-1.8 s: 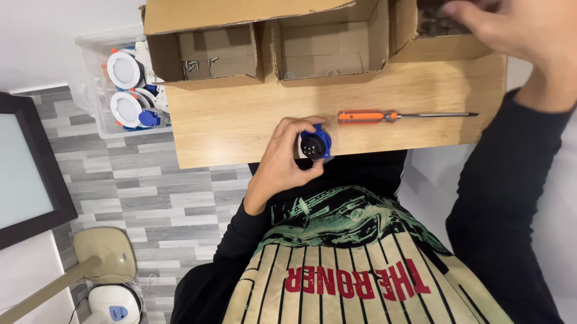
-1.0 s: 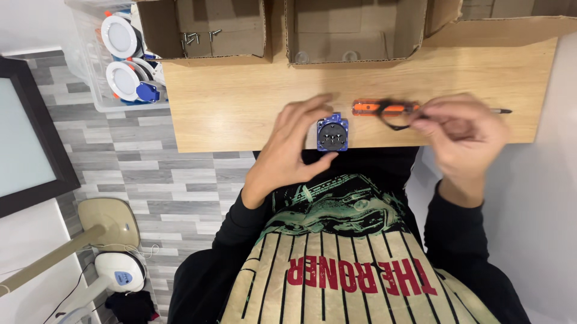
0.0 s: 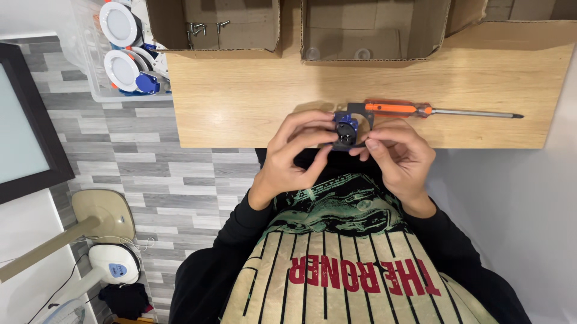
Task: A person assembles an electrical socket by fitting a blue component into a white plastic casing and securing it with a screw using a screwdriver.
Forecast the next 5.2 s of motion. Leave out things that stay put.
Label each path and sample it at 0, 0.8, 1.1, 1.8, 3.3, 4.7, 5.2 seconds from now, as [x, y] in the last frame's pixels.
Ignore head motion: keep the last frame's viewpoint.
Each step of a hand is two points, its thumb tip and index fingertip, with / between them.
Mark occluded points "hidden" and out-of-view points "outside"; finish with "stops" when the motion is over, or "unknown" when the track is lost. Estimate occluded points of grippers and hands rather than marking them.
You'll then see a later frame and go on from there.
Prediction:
blue socket component with black core: [344, 131] [344, 131] [343, 131] [342, 131] [342, 135] [342, 150] [340, 152]
black gasket frame: [353, 128] [346, 130] [343, 130] [342, 130] [341, 133] [341, 147] [340, 148]
left hand: [334, 142]/[339, 134] [336, 144]/[341, 146] [334, 144]/[340, 147] [333, 142]/[338, 146] [330, 152]/[332, 152] [345, 166]/[348, 123] [344, 166]/[346, 125]
right hand: [371, 141]/[372, 133] [358, 142]/[360, 139] [356, 139]/[356, 141] [353, 140]/[352, 142] [359, 145]/[353, 149] unknown

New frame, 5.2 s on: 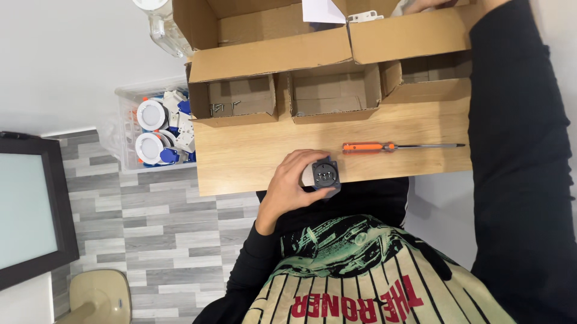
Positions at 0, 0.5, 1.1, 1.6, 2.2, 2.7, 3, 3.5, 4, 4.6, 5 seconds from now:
blue socket component with black core: [325, 175] [311, 171] [279, 161] [277, 157] [293, 166] [315, 166] [322, 168] stops
black gasket frame: [325, 175] [313, 172] [281, 161] [278, 158] hidden hidden hidden hidden hidden hidden hidden
white plastic casing: hidden [449, 16] [369, 153] [331, 163] [327, 162] [327, 165] [330, 166] [331, 167] [328, 166] [323, 168] [323, 168]
left hand: [332, 190]/[327, 155] [318, 188]/[304, 155] [295, 177]/[268, 146] [284, 179]/[263, 142] [305, 186]/[282, 148] [330, 187]/[316, 155] [331, 189]/[325, 156] [333, 188]/[328, 154] [339, 186]/[332, 158] [328, 173]/[324, 147] [312, 119]/[317, 114]

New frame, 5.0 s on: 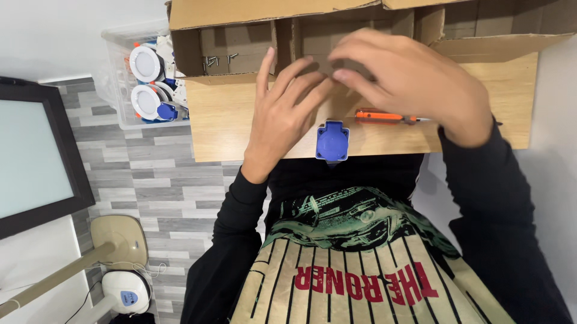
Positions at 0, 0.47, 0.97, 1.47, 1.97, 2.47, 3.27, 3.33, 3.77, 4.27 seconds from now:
blue socket component with black core: [333, 142] [333, 142] [333, 142] [333, 142] [331, 146] [319, 146] [327, 152] [329, 153] [340, 166] [347, 175]
white plastic casing: [332, 144] [332, 144] [332, 144] [332, 144] [334, 140] [320, 145] [336, 137] [338, 137] [347, 147] [350, 150]
small white threaded plug: [313, 75] [315, 74] [318, 73] [334, 62] [384, 129] [360, 141] [356, 145] [357, 145] [364, 156] [369, 156]
left hand: [325, 84]/[331, 80] [316, 94]/[332, 95] [318, 94]/[333, 94] [324, 110]/[330, 99] [347, 159]/[321, 146] [328, 159]/[321, 140] [332, 160]/[329, 149] [334, 161]/[331, 150] [342, 171]/[342, 167] [346, 178]/[353, 179]
right hand: [339, 74]/[335, 61] [329, 72]/[324, 78] [336, 74]/[322, 82] [330, 66]/[334, 65] [380, 140]/[385, 122] [359, 150]/[358, 138] [356, 149]/[356, 142] [355, 149]/[356, 142] [360, 163]/[363, 148] [368, 158]/[363, 149]

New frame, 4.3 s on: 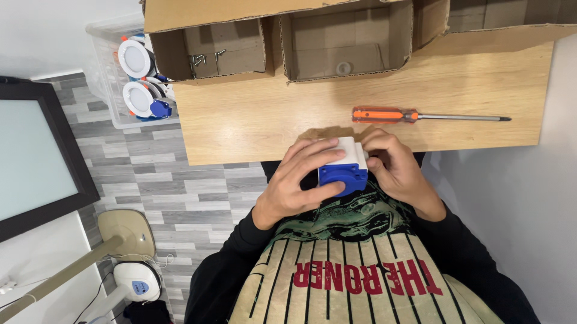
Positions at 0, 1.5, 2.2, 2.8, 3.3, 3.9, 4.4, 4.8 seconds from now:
blue socket component with black core: [343, 179] [346, 186] [338, 152] [339, 150] [336, 145] [330, 141] [331, 143] [335, 147]
white plastic casing: [345, 154] [347, 159] [335, 144] [332, 143] hidden hidden [335, 146] [330, 144]
orange-handled screwdriver: [410, 116] [410, 116] [419, 127] [378, 103] [347, 85] [233, 51] [276, 77] [414, 114]
small metal screw: hidden hidden hidden hidden hidden [181, 55] [194, 68] [266, 99]
left hand: [342, 182]/[349, 185] [343, 180]/[351, 195] [336, 159]/[344, 151] [342, 162]/[342, 150] [342, 161]/[346, 145] [334, 152]/[337, 140] [343, 166]/[339, 142] [267, 146]/[255, 120]
right hand: [366, 159]/[360, 148] [376, 155]/[368, 173] [373, 125]/[374, 110] unknown

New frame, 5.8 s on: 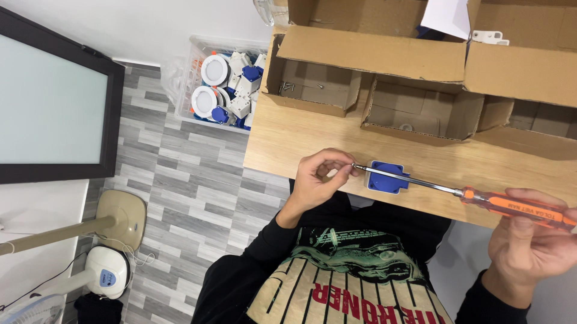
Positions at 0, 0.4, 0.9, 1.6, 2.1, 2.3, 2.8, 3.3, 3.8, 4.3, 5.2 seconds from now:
blue socket component with black core: [388, 178] [388, 178] [388, 178] [386, 177] [389, 176] [388, 176] [397, 170] [403, 164] stops
white plastic casing: [380, 177] [380, 177] [380, 177] [381, 185] [380, 184] [380, 184] [389, 178] [392, 172] stops
orange-handled screwdriver: [468, 194] [467, 196] [487, 206] [499, 177] [468, 161] [463, 157] [463, 152] [480, 136] [471, 148] [465, 140] [474, 141]
small metal screw: [352, 166] [354, 170] [365, 185] [400, 169] [411, 167] [410, 166] [420, 159] [424, 153] hidden hidden hidden
left hand: [351, 169]/[352, 163] [355, 176]/[355, 169] [363, 191]/[363, 190] [399, 197]/[390, 161] [401, 198]/[393, 161] [400, 199]/[393, 161] [405, 195]/[402, 156] [411, 188]/[405, 150] stops
right hand: [522, 212]/[565, 208] [523, 214]/[563, 208] [553, 225]/[537, 203] [570, 190]/[556, 157] [506, 166]/[558, 113] [493, 160]/[546, 106] [496, 164]/[518, 100] [440, 138]/[519, 87] [494, 156]/[476, 116] [463, 152]/[475, 100] [441, 186]/[470, 108]

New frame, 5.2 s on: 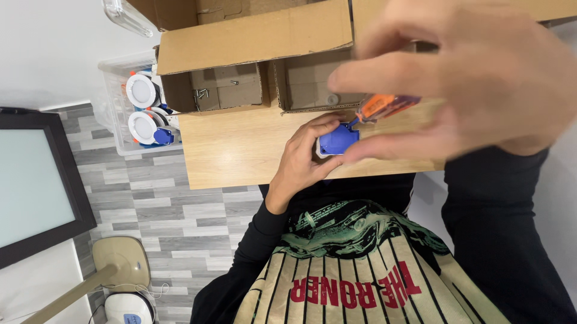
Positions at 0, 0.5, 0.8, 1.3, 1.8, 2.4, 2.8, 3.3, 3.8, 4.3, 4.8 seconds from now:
orange-handled screwdriver: [364, 114] [389, 134] [363, 121] [365, 123] [362, 119] [383, 140] [361, 119] [371, 134] [355, 115] [360, 127] [349, 116]
right hand: [350, 171]/[347, 79] [442, 121]/[363, 112] [363, 137]/[346, 87] [386, 150]/[346, 104] [364, 139]/[349, 78] [416, 134]/[350, 117] [347, 140]/[343, 85] [418, 130]/[344, 112] [329, 142]/[349, 90] [387, 129]/[340, 108] [329, 144]/[335, 96]

